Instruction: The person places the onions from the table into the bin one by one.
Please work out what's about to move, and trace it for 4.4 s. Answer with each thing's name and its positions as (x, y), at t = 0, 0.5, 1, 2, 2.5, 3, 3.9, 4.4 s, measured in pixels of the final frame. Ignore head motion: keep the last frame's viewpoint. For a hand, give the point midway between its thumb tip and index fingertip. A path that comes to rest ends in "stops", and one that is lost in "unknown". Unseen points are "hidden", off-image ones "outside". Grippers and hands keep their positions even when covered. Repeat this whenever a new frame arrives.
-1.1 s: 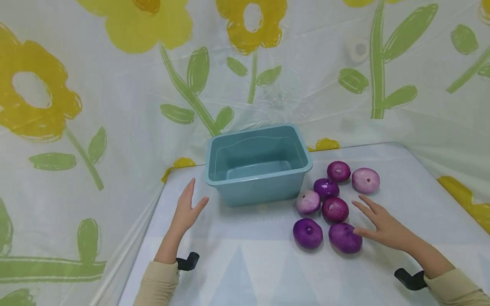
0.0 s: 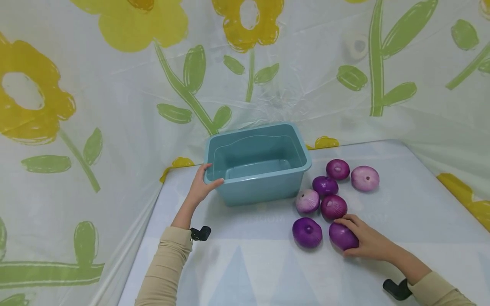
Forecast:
purple onion: (344, 235) (352, 219) (348, 177) (283, 120) (269, 168) stops
right hand: (337, 240) (347, 223) (344, 180) (282, 121) (268, 114) (281, 113) (331, 187) (333, 211)

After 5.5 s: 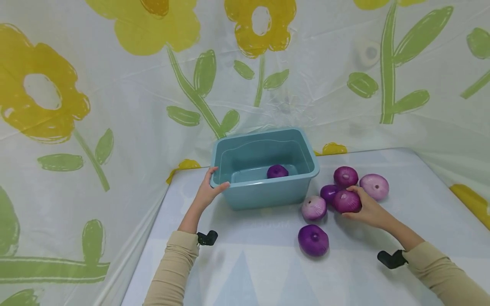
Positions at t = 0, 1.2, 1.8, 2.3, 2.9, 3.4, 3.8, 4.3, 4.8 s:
reddish-purple onion: (347, 201) (333, 138) (295, 121) (241, 173) stops
right hand: (346, 202) (331, 138) (292, 120) (268, 120) (281, 115) (310, 126) (330, 143) (338, 161) (334, 178)

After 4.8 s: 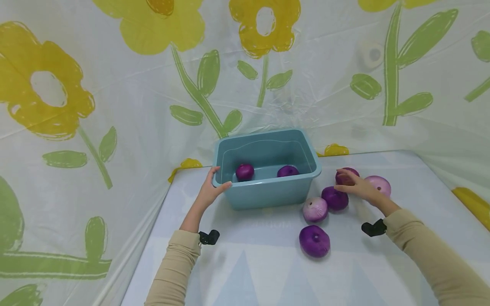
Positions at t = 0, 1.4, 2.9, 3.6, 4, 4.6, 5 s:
dark purple onion: (335, 198) (337, 189) (336, 135) (290, 129) (271, 135) (269, 171) hidden
right hand: (337, 179) (336, 189) (335, 133) (289, 129) (268, 134) (265, 133) (275, 134)

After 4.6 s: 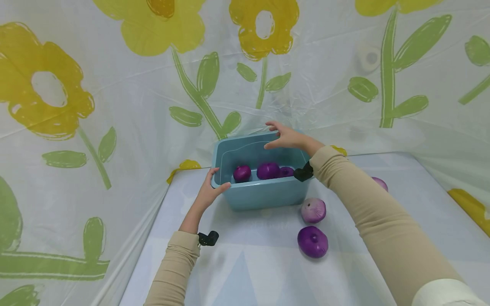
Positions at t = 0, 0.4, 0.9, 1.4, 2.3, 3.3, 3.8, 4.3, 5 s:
pale pink and purple onion: (313, 211) (313, 211) (313, 211) (313, 211) (314, 209) (323, 198) (338, 177) (345, 151) (314, 133)
right hand: (264, 134) (274, 135) (300, 147) (325, 165) (315, 205) (322, 196) (337, 174) (342, 147) (311, 130)

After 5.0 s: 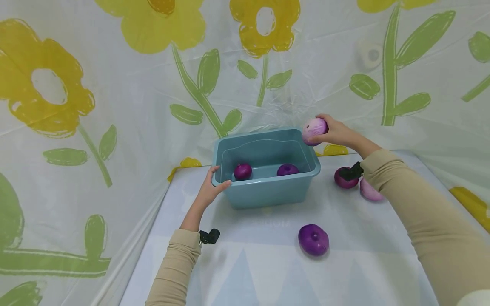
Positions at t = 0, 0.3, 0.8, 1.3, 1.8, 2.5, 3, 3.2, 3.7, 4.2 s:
pale pink and purple onion: (315, 131) (300, 131) (286, 135) (273, 156) (260, 177) stops
right hand: (313, 128) (298, 128) (284, 131) (284, 130) (298, 143) (318, 200) (313, 229) (311, 234) (310, 241) (310, 234)

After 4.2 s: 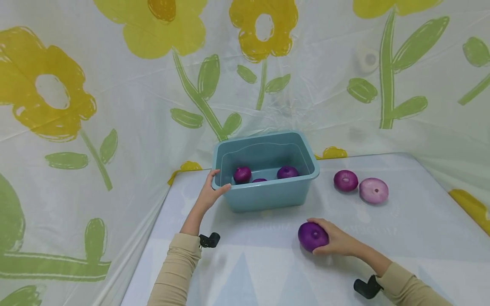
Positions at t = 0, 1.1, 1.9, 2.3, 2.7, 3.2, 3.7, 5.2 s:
large dark purple onion: (313, 237) (308, 197) (294, 152) (286, 140) (285, 141) (284, 145) (280, 173) hidden
right hand: (309, 237) (304, 195) (289, 149) (282, 136) (282, 136) (280, 142) (281, 139) (362, 154)

